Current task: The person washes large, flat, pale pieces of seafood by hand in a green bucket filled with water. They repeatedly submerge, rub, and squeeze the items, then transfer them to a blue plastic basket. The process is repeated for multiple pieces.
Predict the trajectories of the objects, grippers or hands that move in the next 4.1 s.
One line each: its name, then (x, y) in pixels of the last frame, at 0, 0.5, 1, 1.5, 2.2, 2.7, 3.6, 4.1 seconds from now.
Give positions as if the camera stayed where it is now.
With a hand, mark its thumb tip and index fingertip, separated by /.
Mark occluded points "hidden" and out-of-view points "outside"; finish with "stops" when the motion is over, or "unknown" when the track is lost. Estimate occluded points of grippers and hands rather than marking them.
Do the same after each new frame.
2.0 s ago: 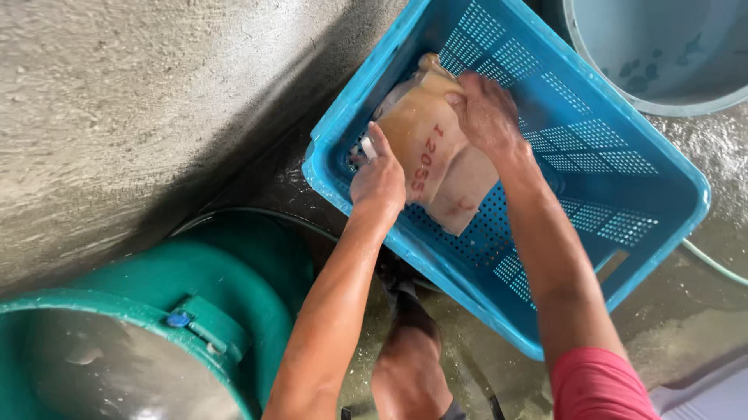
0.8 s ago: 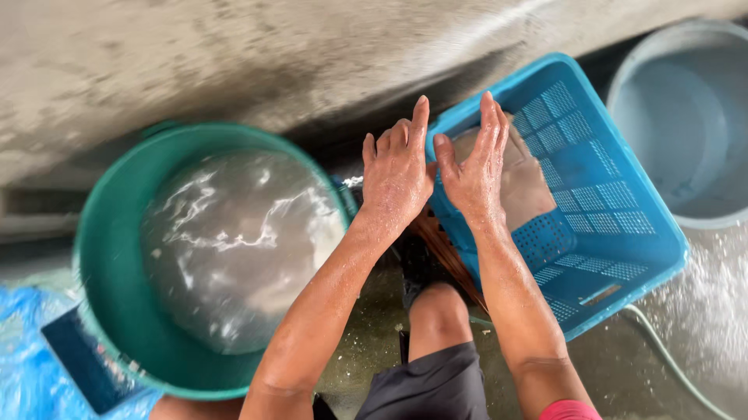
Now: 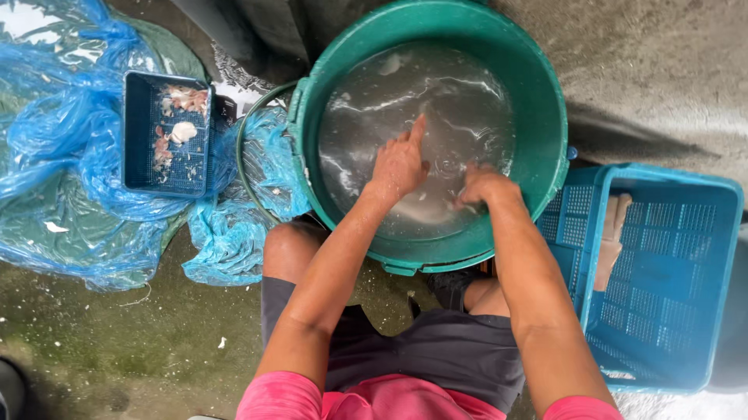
small pinkish-white scrap of flesh: hidden (435, 135) (407, 111) (406, 96) (365, 86) (204, 99) (171, 143) (185, 184)
left hand: (423, 170)/(418, 114) (399, 118)/(408, 120) (357, 98)/(368, 94) (346, 77)/(366, 73) (270, 135)/(270, 111) (87, 171)/(67, 149) (48, 203)/(41, 196) (69, 167)/(65, 152)
right hand: (453, 207)/(471, 162) (418, 93)/(416, 80) (395, 60)/(383, 62) (371, 65)/(366, 68) (289, 117)/(288, 103) (78, 150)/(77, 139) (43, 187)/(38, 184) (79, 155)/(63, 147)

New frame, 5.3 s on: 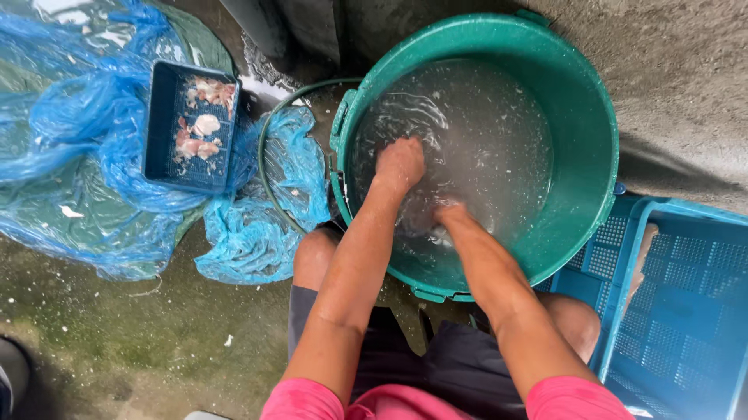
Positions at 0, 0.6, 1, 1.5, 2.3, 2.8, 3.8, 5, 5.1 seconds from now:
pale pink squarish skin slab: hidden (469, 176) (447, 179) (441, 185) (468, 134) (450, 124) (446, 151) (439, 153) (438, 144)
left hand: (413, 150)/(415, 147) (457, 156)/(443, 155) (411, 136)/(399, 136) (428, 136)/(425, 144) (431, 115)/(414, 121) (459, 137)/(441, 130) (435, 129)/(433, 149) (428, 119)/(422, 108) (417, 112)/(412, 104)
right hand: (426, 214)/(430, 209) (511, 132)/(504, 125) (430, 148)/(441, 123) (427, 153)/(440, 131) (487, 129)/(507, 105) (475, 132)/(478, 139) (438, 139)/(449, 155) (450, 129)/(459, 117) (471, 126)/(472, 128)

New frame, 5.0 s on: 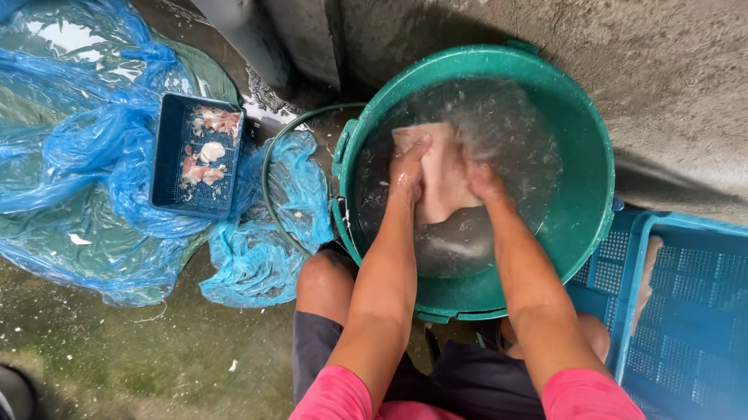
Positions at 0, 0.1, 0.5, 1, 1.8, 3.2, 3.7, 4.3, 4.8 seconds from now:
pale pink squarish skin slab: (439, 170) (438, 162) (447, 152) (418, 147) (447, 191) (578, 170) outside (729, 389) (606, 339)
left hand: (428, 139)/(421, 129) (416, 133)/(411, 125) (430, 143)/(434, 140) (428, 122)/(430, 119) (436, 168)/(432, 171) (513, 197)/(513, 168) (663, 257)/(672, 232) (662, 364)/(672, 351) (564, 324)/(591, 293)
right hand: (449, 147)/(457, 135) (469, 144)/(470, 145) (463, 129)/(478, 133) (427, 166)/(430, 147) (430, 169)/(428, 155) (619, 177)/(657, 163) outside outside (649, 343)/(658, 348)

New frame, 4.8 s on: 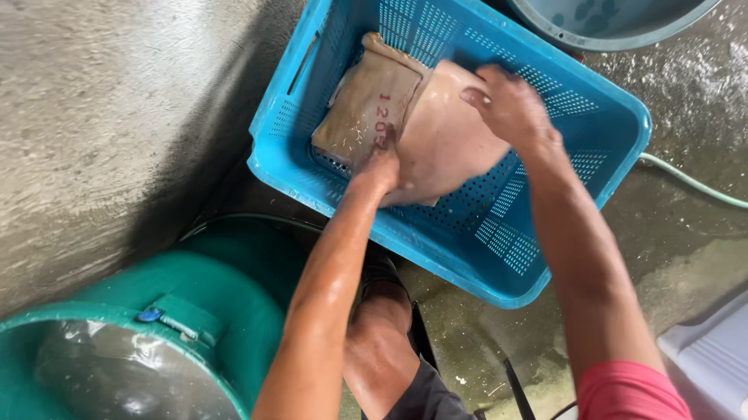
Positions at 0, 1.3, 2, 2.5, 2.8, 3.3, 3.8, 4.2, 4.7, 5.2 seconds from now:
pale pink squarish skin slab: (446, 138) (419, 135) stops
large yellowish skin slab with red marks: hidden hidden hidden (186, 384) (173, 337) (173, 311) (131, 327) (143, 322) (119, 311) (120, 315)
left hand: (408, 180)/(386, 120) (229, 218)/(125, 192) (167, 376)/(102, 374) (110, 394)/(133, 361) (168, 363)/(153, 338) (150, 319)/(154, 309) (129, 332)/(135, 303) (214, 327)/(200, 308) (189, 344)/(200, 319) (141, 335)/(152, 303)
right hand: (464, 95)/(485, 74) (235, 190)/(224, 130) (245, 341)/(225, 311) (164, 395)/(159, 386) (84, 304)/(71, 296) (158, 338)/(131, 320) (129, 377)/(119, 327) (145, 315)/(144, 301) (107, 285)/(101, 272) (159, 369)/(165, 353)

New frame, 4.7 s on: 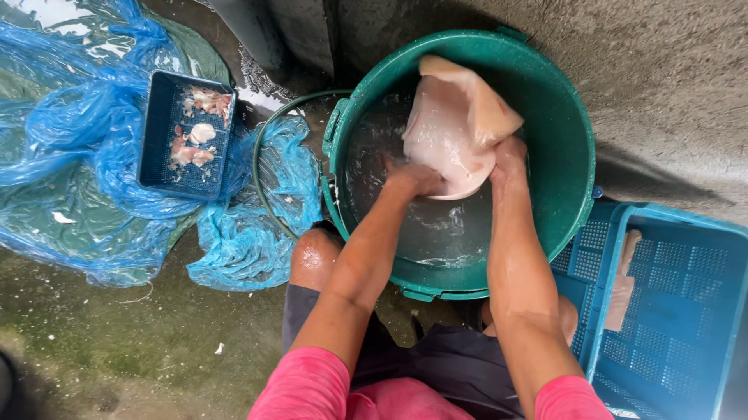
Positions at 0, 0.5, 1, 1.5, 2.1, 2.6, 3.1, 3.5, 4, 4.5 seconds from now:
large yellowish skin slab with red marks: (456, 128) (434, 123) (421, 140) (426, 169) (431, 158) (442, 139) (442, 152) (427, 137) (422, 158) (467, 161)
left hand: (438, 184)/(433, 181) (394, 132)/(414, 134) (413, 152)/(430, 159) (405, 130)/(428, 137) (391, 138)/(396, 164) (422, 150)/(424, 141) (426, 117)/(432, 118) (417, 129)/(426, 141) (416, 127)/(417, 153) (437, 136)/(438, 147)
right hand: (494, 126)/(490, 116) (409, 163)/(401, 160) (399, 167)/(401, 155) (420, 155)/(421, 144) (463, 128)/(456, 124) (428, 153)/(440, 131) (463, 129)/(445, 134) (414, 182)/(427, 134) (429, 173)/(427, 159) (504, 125)/(502, 122)

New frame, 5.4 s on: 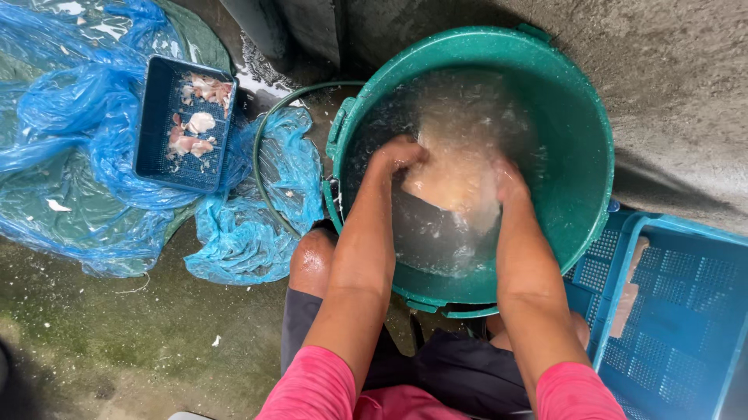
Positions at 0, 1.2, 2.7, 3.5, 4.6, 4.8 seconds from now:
large yellowish skin slab with red marks: (456, 166) (455, 174) (475, 132) (453, 187) outside outside
left hand: (428, 152)/(417, 141) (426, 180)/(418, 170) (465, 123)/(435, 90) (443, 158)/(429, 134) (675, 218)/(678, 192) outside
right hand: (493, 148)/(495, 147) (470, 159)/(463, 158) (511, 124)/(495, 106) (478, 152)/(485, 140) outside outside

